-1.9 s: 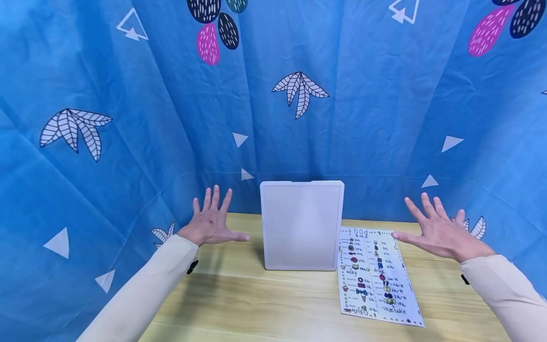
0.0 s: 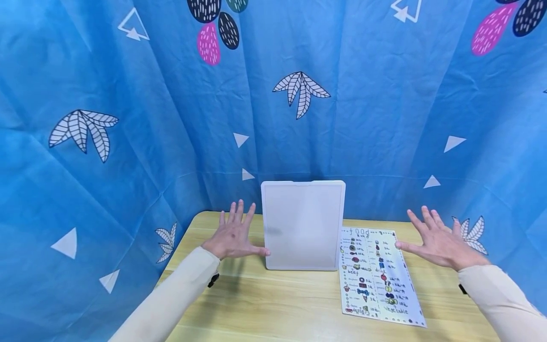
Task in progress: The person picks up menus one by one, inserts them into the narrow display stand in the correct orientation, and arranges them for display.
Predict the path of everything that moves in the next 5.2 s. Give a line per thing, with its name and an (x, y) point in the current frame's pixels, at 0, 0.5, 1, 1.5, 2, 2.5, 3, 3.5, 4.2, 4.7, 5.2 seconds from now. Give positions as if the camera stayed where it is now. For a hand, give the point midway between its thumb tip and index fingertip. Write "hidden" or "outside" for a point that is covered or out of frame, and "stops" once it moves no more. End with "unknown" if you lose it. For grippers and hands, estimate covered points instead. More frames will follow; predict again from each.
right hand: (401, 226) (404, 229) (404, 231) (402, 232) (401, 232) (400, 232) (400, 235) (399, 235) (399, 235) stops

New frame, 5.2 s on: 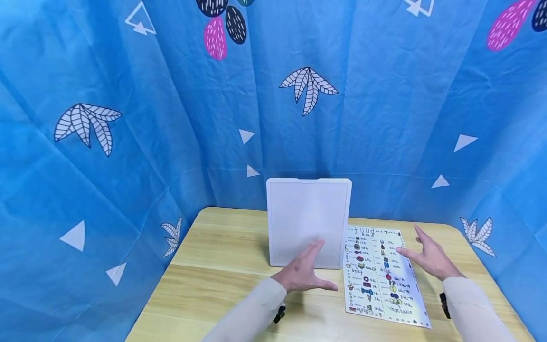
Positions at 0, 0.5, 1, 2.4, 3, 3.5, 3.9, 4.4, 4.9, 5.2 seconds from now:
illustrated paper food menu: (381, 272) (381, 272) (381, 272) (382, 273) (381, 274) (380, 271) (377, 260) (370, 254) (373, 252) (375, 246)
left hand: (328, 264) (334, 268) (339, 275) (354, 286) (352, 281) (348, 277) (344, 270) (332, 266) stops
right hand: (406, 238) (407, 242) (404, 248) (400, 254) (402, 257) (403, 258) (403, 257) (401, 248) (406, 237) (411, 230)

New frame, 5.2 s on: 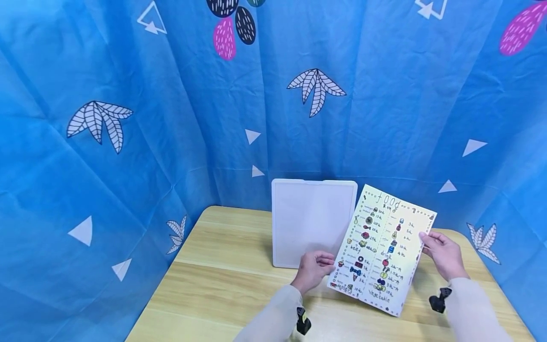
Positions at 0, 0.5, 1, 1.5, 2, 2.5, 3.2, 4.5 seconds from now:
illustrated paper food menu: (380, 250) (381, 243) (381, 237) (382, 233) (380, 228) (377, 221) (372, 214) (356, 197)
left hand: (333, 267) (330, 260) (328, 255) (327, 251) (324, 246) (319, 241) (314, 234) (300, 211)
right hand: (417, 235) (424, 231) (428, 221) (433, 215) (434, 208) (430, 200) (426, 192) (402, 180)

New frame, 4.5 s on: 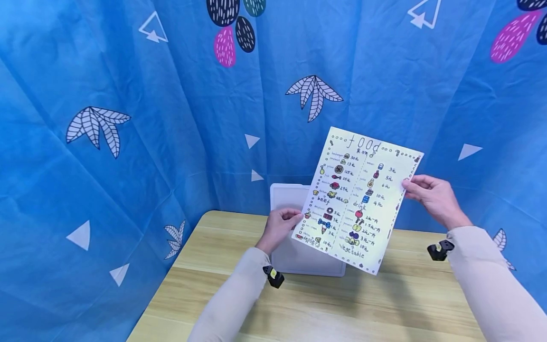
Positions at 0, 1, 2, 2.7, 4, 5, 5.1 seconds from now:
illustrated paper food menu: (356, 200) (342, 172) (337, 157) (337, 140) (333, 113) (320, 125) (319, 130)
left hand: (299, 216) (290, 195) (281, 176) (279, 162) (271, 137) (266, 143) (266, 144)
right hand: (400, 184) (370, 206) (357, 198) (355, 178) (345, 156) (348, 142) (353, 130)

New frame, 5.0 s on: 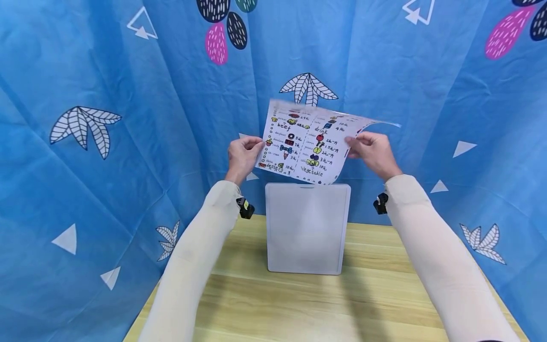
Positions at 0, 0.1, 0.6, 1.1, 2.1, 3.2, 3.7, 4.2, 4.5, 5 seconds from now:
illustrated paper food menu: (314, 123) (312, 128) (315, 120) (316, 112) (317, 103) (317, 108) (319, 113) (324, 119) stops
left hand: (260, 142) (260, 143) (260, 142) (260, 140) (255, 135) (257, 134) (260, 140) (266, 149) (269, 152) (270, 154)
right hand: (342, 141) (347, 129) (356, 118) (357, 117) (354, 116) (354, 123) (355, 127) (360, 128) stops

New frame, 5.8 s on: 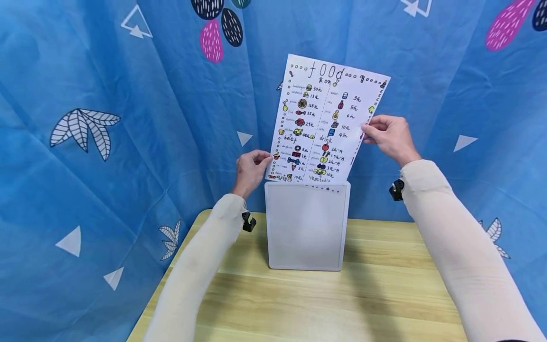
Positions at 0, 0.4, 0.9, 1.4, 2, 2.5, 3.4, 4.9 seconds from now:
illustrated paper food menu: (321, 123) (318, 127) (312, 131) (309, 134) (310, 139) (308, 138) (307, 139) (312, 142)
left hand: (268, 156) (267, 162) (268, 169) (268, 169) (267, 169) (267, 170) (268, 170) (271, 173)
right hand: (360, 126) (357, 126) (354, 123) (351, 125) (350, 129) (349, 117) (352, 94) (357, 94)

